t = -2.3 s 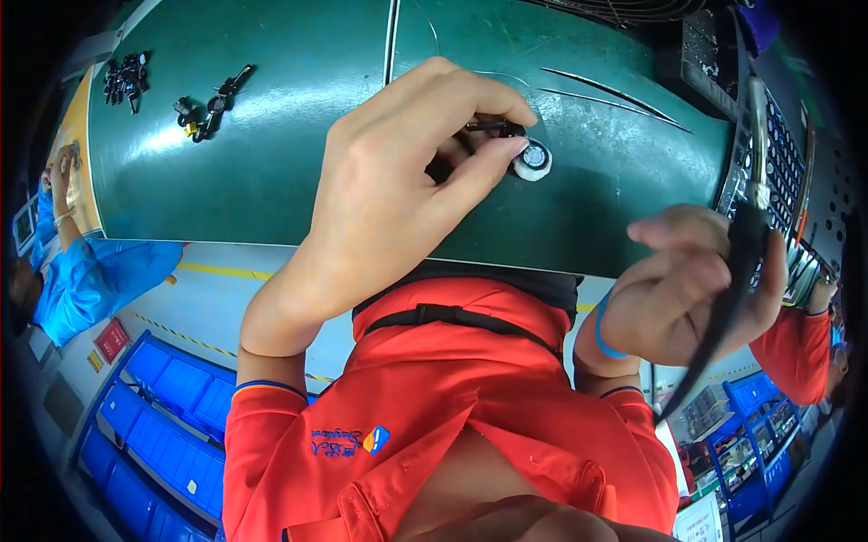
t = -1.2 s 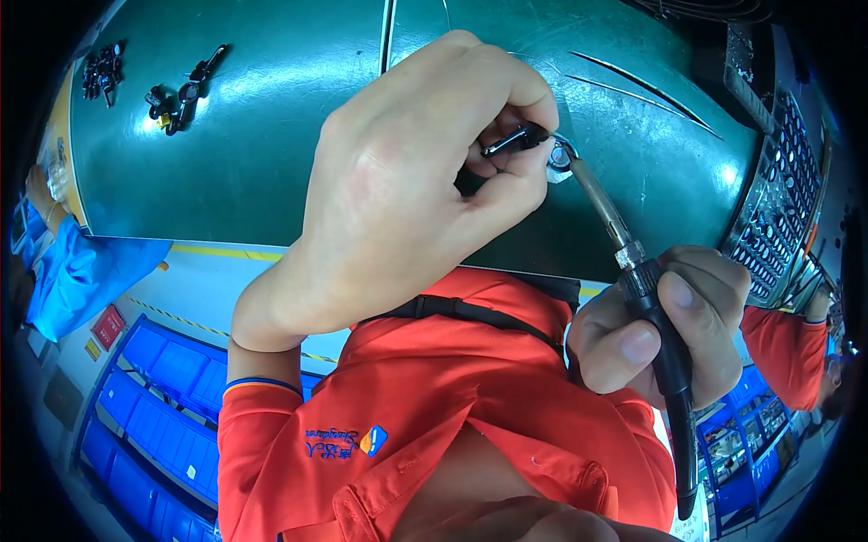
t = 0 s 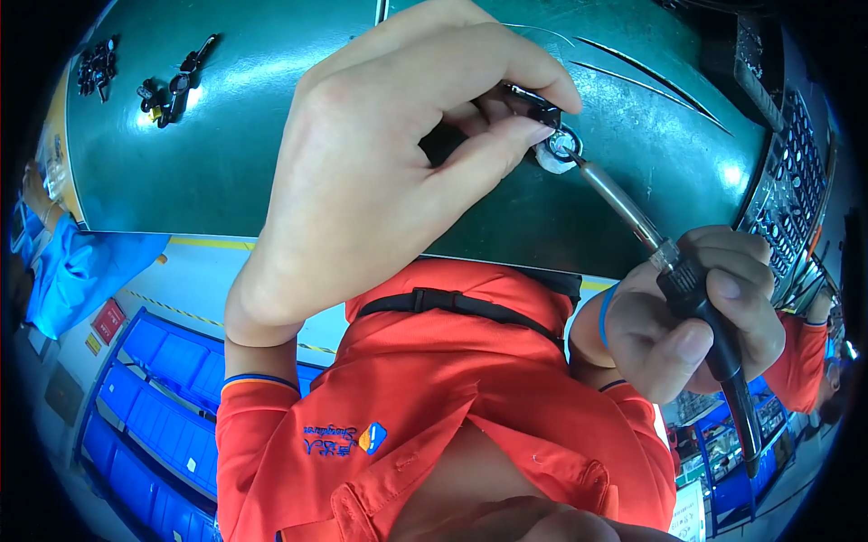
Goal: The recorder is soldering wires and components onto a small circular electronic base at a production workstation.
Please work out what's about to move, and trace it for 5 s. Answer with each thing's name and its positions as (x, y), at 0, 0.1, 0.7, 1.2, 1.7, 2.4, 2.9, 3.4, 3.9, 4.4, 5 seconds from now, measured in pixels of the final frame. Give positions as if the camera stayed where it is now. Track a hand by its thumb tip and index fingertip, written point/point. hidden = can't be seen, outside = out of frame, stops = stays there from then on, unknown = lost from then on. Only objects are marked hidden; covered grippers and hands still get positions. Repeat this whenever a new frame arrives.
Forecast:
soldering iron: (681, 282) (675, 279) (669, 265) (686, 299) (762, 313) (735, 266) (828, 269) (831, 169) (723, 203) (689, 209) (707, 200)
black earbud housing: (534, 106) (534, 105) (534, 113) (536, 119) (541, 174) (117, 53) hidden hidden hidden (122, 41) (122, 41)
black earbud housing: hidden hidden hidden hidden hidden hidden hidden (279, 120) (457, 48) (550, 170) hidden
left hand: (526, 124)/(571, 100) (523, 126)/(568, 102) (535, 149)/(580, 132) (541, 163)/(584, 149) (530, 175)/(563, 163) unknown
right hand: (690, 335)/(728, 262) (686, 328)/(722, 259) (667, 306)/(709, 237) (686, 351)/(725, 275) (758, 384)/(793, 344) (728, 303)/(763, 281) (796, 250)/(815, 255) (791, 163)/(816, 159) (651, 196)/(674, 198) (606, 192)/(645, 205) (601, 193)/(638, 178)

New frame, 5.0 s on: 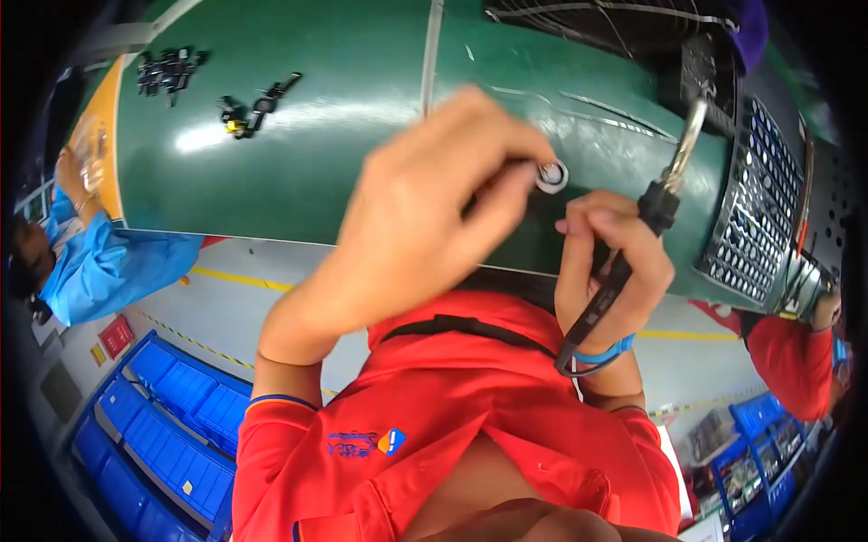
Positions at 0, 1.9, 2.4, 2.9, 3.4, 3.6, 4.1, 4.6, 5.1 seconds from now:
soldering iron: (658, 207) (652, 271) (647, 258) (639, 246) (661, 275) (660, 267) (712, 257) (721, 286) (707, 271)
black earbud housing: hidden (521, 164) (527, 159) (529, 163) (530, 166) (525, 160) (517, 188) (177, 70) hidden
small round speaker driver: (551, 173) (551, 173) (551, 173) (551, 173) (551, 173) (551, 173) (318, 72) (188, 56) hidden
right hand: (571, 217)/(592, 196) (654, 319)/(690, 265) (651, 299)/(680, 242) (640, 284)/(668, 228) (671, 322)/(696, 265) (672, 313)/(696, 255) (725, 291)/(745, 254) (724, 305)/(748, 279) (716, 300)/(733, 271)

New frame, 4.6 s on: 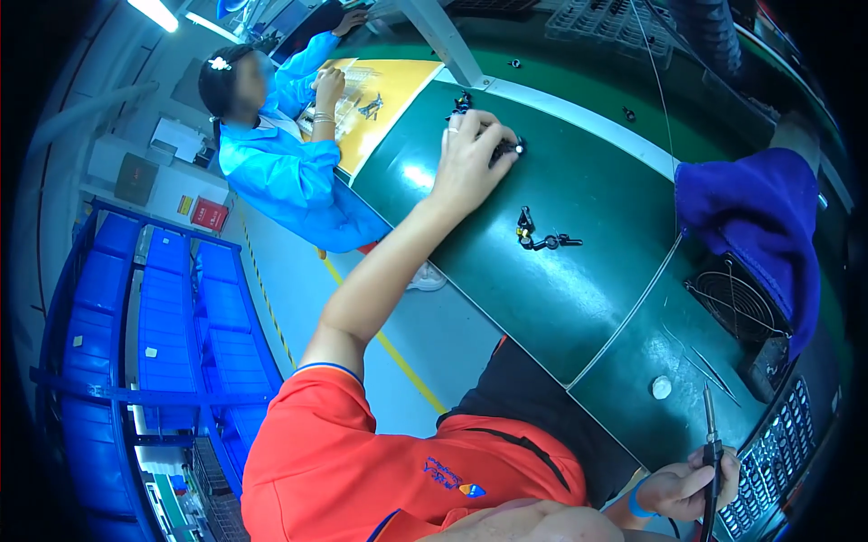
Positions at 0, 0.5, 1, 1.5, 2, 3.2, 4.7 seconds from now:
soldering iron: (713, 454) (709, 447) (716, 447) (720, 438) (722, 455) hidden (721, 441)
left hand: (511, 157)/(508, 144) (526, 67)/(530, 58) (655, 138)/(665, 131) (598, 184)/(597, 172) (618, 254)/(622, 202) (542, 287)/(557, 287) (546, 90)/(551, 87)
right hand: (711, 466)/(731, 453) (707, 466)/(725, 451) (710, 468)/(728, 452) (712, 452)/(732, 440) (708, 471)/(728, 461) (787, 440)/(804, 428) (678, 432)/(694, 432)

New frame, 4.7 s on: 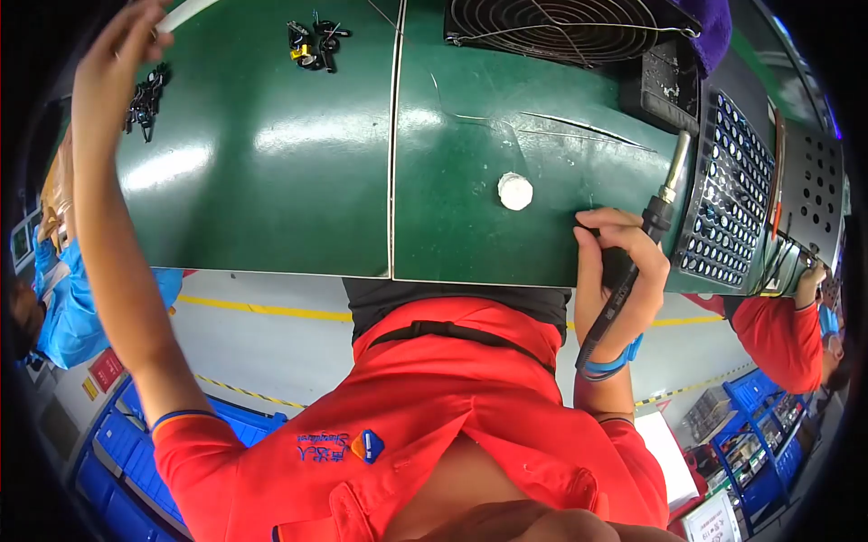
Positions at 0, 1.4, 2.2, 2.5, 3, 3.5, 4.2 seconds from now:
soldering iron: (658, 217) (634, 283) (599, 269) (601, 270) (630, 274) (617, 269) (578, 238)
left hand: (150, 17)/(163, 4) (486, 192)/(498, 170) (487, 194)/(501, 173) unknown
right hand: (586, 225)/(610, 225) (651, 349)/(684, 282) (605, 305)/(632, 258) (610, 316)/(636, 266) (643, 315)/(665, 263) (633, 311)/(651, 254) (596, 269)/(614, 212)

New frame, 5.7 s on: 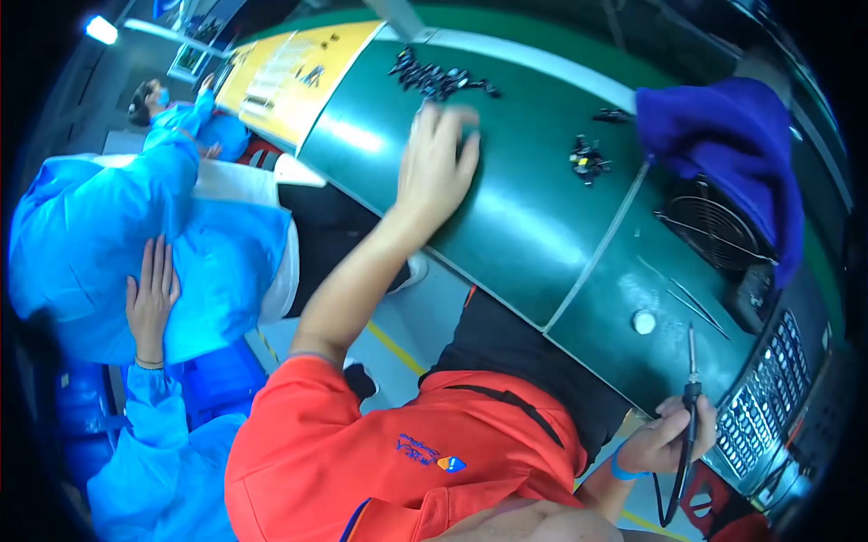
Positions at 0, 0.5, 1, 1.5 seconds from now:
soldering iron: (692, 394) (709, 404) (708, 396) (690, 382)
thin solder wire: (642, 260) (642, 260) (643, 273) (638, 289)
left hand: (475, 133)/(473, 120) (621, 244)/(635, 238) (634, 293)/(638, 281) (631, 291)/(634, 285)
right hand: (690, 415)/(709, 401) (697, 422)/(721, 403) (709, 419)/(729, 395) (686, 397)/(710, 381)

